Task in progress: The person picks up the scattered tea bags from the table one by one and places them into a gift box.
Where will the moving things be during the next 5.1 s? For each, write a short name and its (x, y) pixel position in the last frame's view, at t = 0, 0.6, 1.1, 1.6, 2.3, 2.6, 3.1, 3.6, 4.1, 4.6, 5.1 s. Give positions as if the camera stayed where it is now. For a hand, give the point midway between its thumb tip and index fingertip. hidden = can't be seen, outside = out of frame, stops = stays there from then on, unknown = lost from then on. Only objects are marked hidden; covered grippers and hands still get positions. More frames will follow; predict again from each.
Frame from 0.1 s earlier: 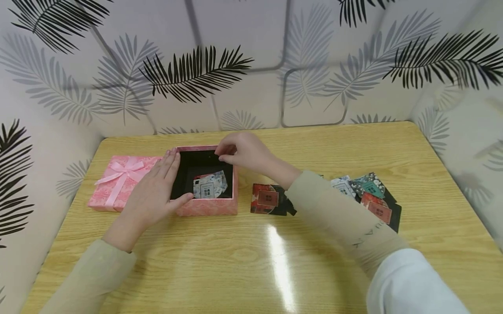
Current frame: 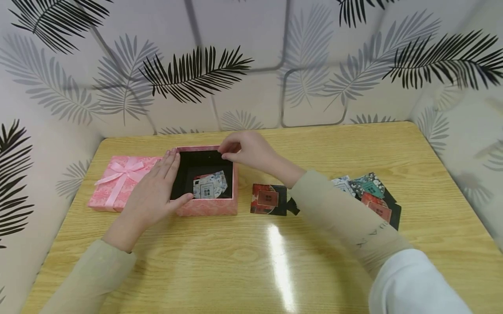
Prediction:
red and black tea bag: (268, 200) (268, 200) (268, 200) (268, 200) (269, 201) (269, 200) (269, 197) (272, 184) (270, 167) (267, 148) (258, 131)
right hand: (225, 155) (248, 156) (253, 169) (256, 179) (257, 188) (257, 189) (258, 186) (260, 170) (260, 153) (258, 134) (252, 117)

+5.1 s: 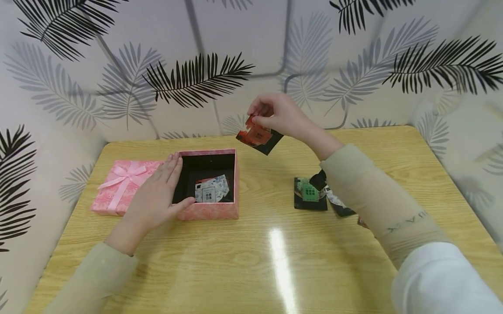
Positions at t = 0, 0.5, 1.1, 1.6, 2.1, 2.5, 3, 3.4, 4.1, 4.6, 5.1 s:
red and black tea bag: (259, 135) (237, 129) (210, 150) (206, 169) (207, 183) (209, 189) stops
right hand: (253, 121) (236, 112) (218, 134) (216, 153) (218, 168) (221, 174) (220, 174) (220, 166) (255, 146) (278, 151) (297, 158)

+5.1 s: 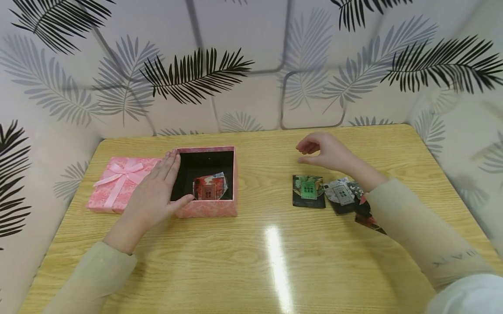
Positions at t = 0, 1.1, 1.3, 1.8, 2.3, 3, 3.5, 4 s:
green and black tea bag: (308, 191) (308, 191) (310, 193) (309, 190) (306, 181) (297, 165) (276, 151) (257, 140)
right hand: (295, 156) (312, 178) (312, 181) (311, 180) (311, 170) (303, 152) (284, 137) (266, 126)

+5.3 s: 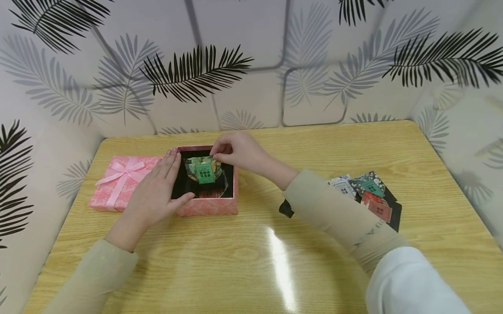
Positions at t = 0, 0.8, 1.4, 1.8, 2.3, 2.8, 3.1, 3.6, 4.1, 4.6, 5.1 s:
green and black tea bag: (204, 174) (206, 184) (211, 187) stops
right hand: (218, 157) (218, 168) (219, 169) (224, 162) (252, 154) (285, 154) (302, 152) (330, 157) (341, 167) (339, 176) (335, 183)

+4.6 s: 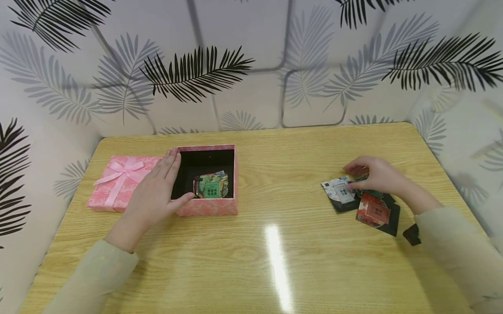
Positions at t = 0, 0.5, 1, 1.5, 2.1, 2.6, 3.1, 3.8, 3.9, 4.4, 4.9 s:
white and black tea bag: (340, 194) (341, 194) (340, 190) (334, 180) (313, 152) (277, 141) (247, 135) (209, 161) (208, 165) (208, 180) (209, 185)
right hand: (338, 177) (335, 184) (333, 180) (329, 165) (311, 139) (281, 127) (252, 121) (219, 143) (217, 148) (214, 164) (216, 169)

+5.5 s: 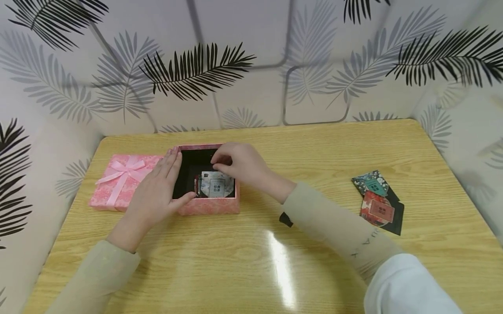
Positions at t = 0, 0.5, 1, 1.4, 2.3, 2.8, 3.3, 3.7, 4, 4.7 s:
right hand: (219, 164) (246, 149) (285, 139) (313, 136) (366, 148) (370, 163) (368, 170) (366, 175) (364, 177) (366, 170)

